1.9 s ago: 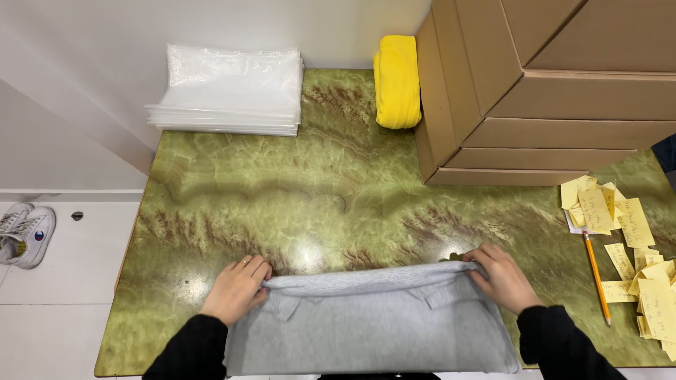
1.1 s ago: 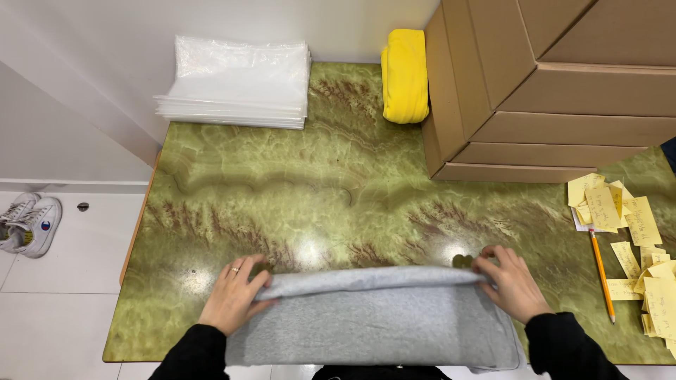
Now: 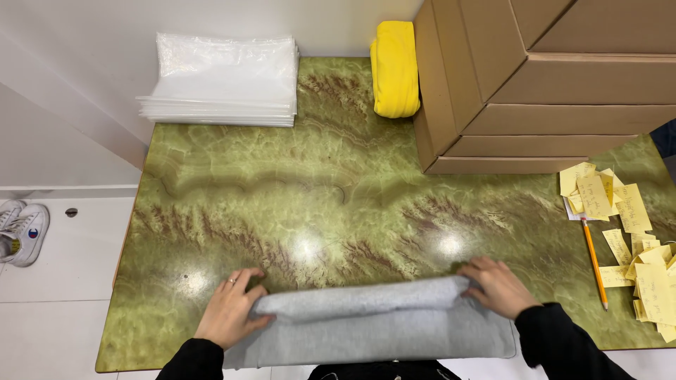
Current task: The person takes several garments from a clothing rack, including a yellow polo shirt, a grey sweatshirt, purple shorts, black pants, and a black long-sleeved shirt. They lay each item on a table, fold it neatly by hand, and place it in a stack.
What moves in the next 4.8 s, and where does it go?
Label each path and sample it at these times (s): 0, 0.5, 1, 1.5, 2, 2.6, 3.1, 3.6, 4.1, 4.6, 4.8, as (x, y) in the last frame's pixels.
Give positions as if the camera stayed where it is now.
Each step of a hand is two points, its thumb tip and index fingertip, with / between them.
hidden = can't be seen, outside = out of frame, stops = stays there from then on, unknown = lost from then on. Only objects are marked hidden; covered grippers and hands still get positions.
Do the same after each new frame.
grey sweatshirt: (368, 317) (365, 314) (365, 309) (368, 290) (365, 282) (364, 282) (460, 254) (457, 248) (362, 149) (371, 53) (374, 57)
left hand: (270, 316)/(262, 294) (271, 331)/(262, 294) (268, 319)/(255, 300) (273, 316)/(260, 300) (273, 309)/(273, 285) (290, 330)/(272, 320) (447, 264)/(437, 258) (411, 310)/(421, 257) (361, 236)/(362, 178) (361, 136)/(368, 88) (367, 143)/(363, 97)
right hand: (465, 292)/(456, 270) (463, 307)/(460, 270) (462, 296)/(466, 279) (461, 289)/(458, 273) (460, 284)/(453, 259) (406, 286)/(400, 263) (408, 282)/(394, 273) (453, 265)/(441, 259) (394, 208)/(384, 206) unknown

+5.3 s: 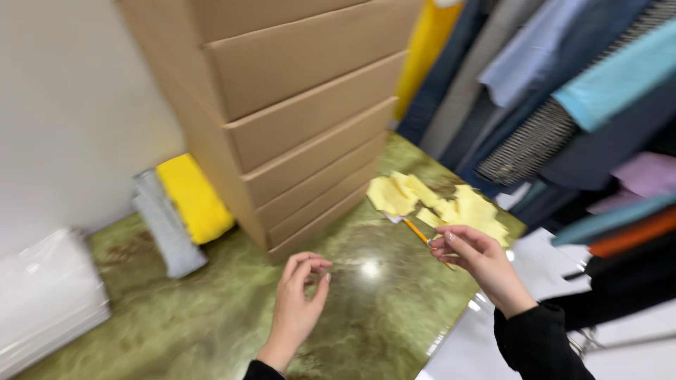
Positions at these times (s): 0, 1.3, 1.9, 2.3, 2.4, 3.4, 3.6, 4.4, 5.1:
left hand: (325, 277)/(331, 268) outside outside outside outside outside outside outside (631, 216)/(620, 210)
right hand: (448, 235)/(435, 234) outside outside outside outside outside outside outside outside

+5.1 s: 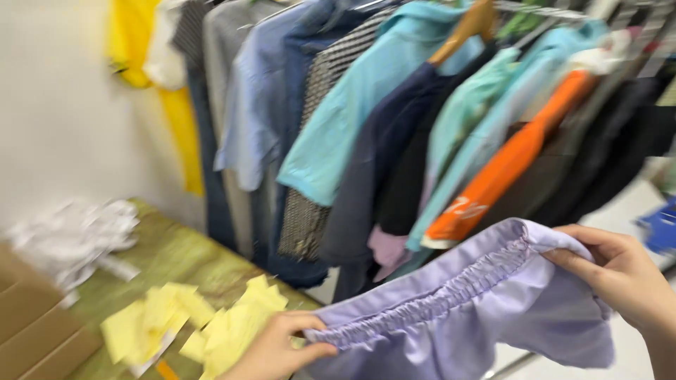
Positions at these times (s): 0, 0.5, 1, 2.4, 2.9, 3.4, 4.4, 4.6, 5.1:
purple shorts: (465, 311) outside outside outside outside outside outside outside outside
left hand: (338, 354)/(333, 342) outside unknown
right hand: (545, 254)/(536, 243) (342, 243)/(335, 238) outside outside outside outside outside outside outside

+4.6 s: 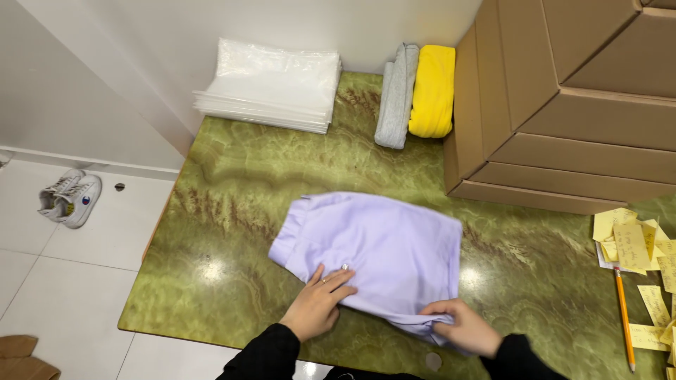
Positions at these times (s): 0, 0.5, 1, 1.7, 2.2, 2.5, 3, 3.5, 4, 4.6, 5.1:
purple shorts: (375, 253) (365, 239) (365, 227) (357, 257) (350, 252) (343, 258) (340, 257) (334, 257) (329, 261) stops
left hand: (333, 307)/(354, 290) (290, 242)/(313, 215) (379, 303)/(389, 268) (336, 332)/(355, 323) (337, 309)/(328, 326) (333, 320)/(324, 297) (334, 326)/(345, 304) (318, 295)/(308, 300) (322, 307)/(313, 290) (309, 269)/(296, 272) (323, 292)/(321, 270)
right hand: (435, 325)/(417, 319) (398, 291)/(394, 289) (408, 268)/(401, 255) (418, 323)/(403, 310) (406, 292)/(409, 281) (395, 294)/(398, 283) (399, 308)/(381, 302) (382, 279)/(384, 268) (388, 289)/(371, 275) (369, 262)/(361, 249) (359, 269)/(355, 259)

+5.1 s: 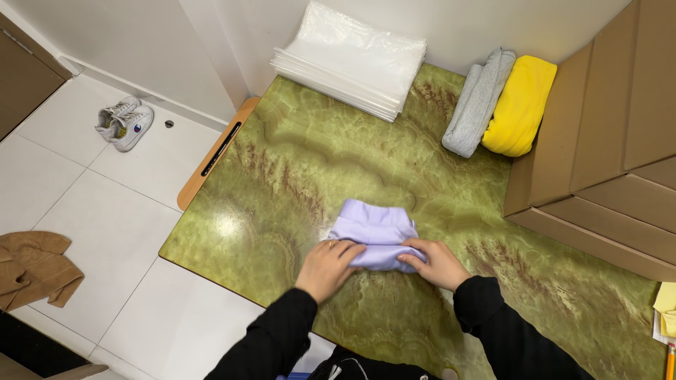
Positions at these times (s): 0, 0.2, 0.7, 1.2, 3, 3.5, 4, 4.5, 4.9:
purple shorts: (375, 239) (377, 236) (372, 223) (377, 218) (464, 68) (479, 75) (479, 75) hidden hidden
left hand: (360, 270)/(363, 248) (372, 247)/(355, 240) (365, 221)/(350, 212) (358, 229)/(371, 204) (461, 106)/(440, 88) (585, 201)/(586, 190) outside unknown
right hand: (400, 257)/(397, 247) (404, 247)/(403, 230) (398, 236)/(393, 223) (378, 234)/(388, 215) (491, 217)/(495, 200) (631, 237)/(617, 216) outside unknown

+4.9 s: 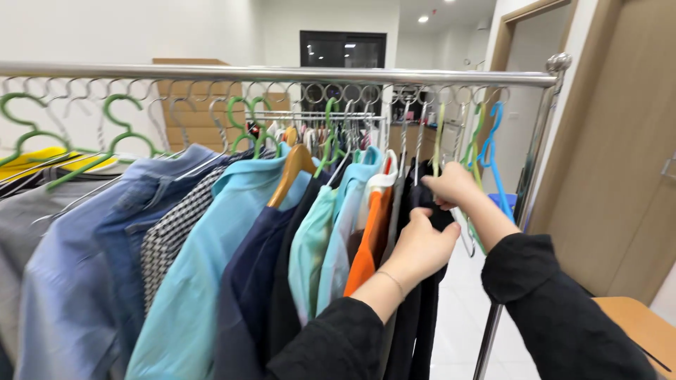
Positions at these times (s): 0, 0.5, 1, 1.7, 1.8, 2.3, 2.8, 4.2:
black pants with white drawstring: (431, 285) (454, 270) (460, 314) (432, 301) (425, 307) outside outside outside
pale olive plastic hanger: (437, 158) (443, 160) (470, 210) (444, 197) (449, 200) (424, 225) stops
left hand: (455, 223)/(428, 214) (474, 191)/(454, 206) (492, 282)/(471, 272) (439, 251)/(402, 264) (436, 257)/(403, 270) (451, 374)/outside outside outside
right hand: (423, 179)/(439, 182) (441, 173)/(437, 174) (443, 204)/(458, 200) (442, 166)/(450, 170) (438, 166)/(447, 180) outside/(427, 356) outside outside

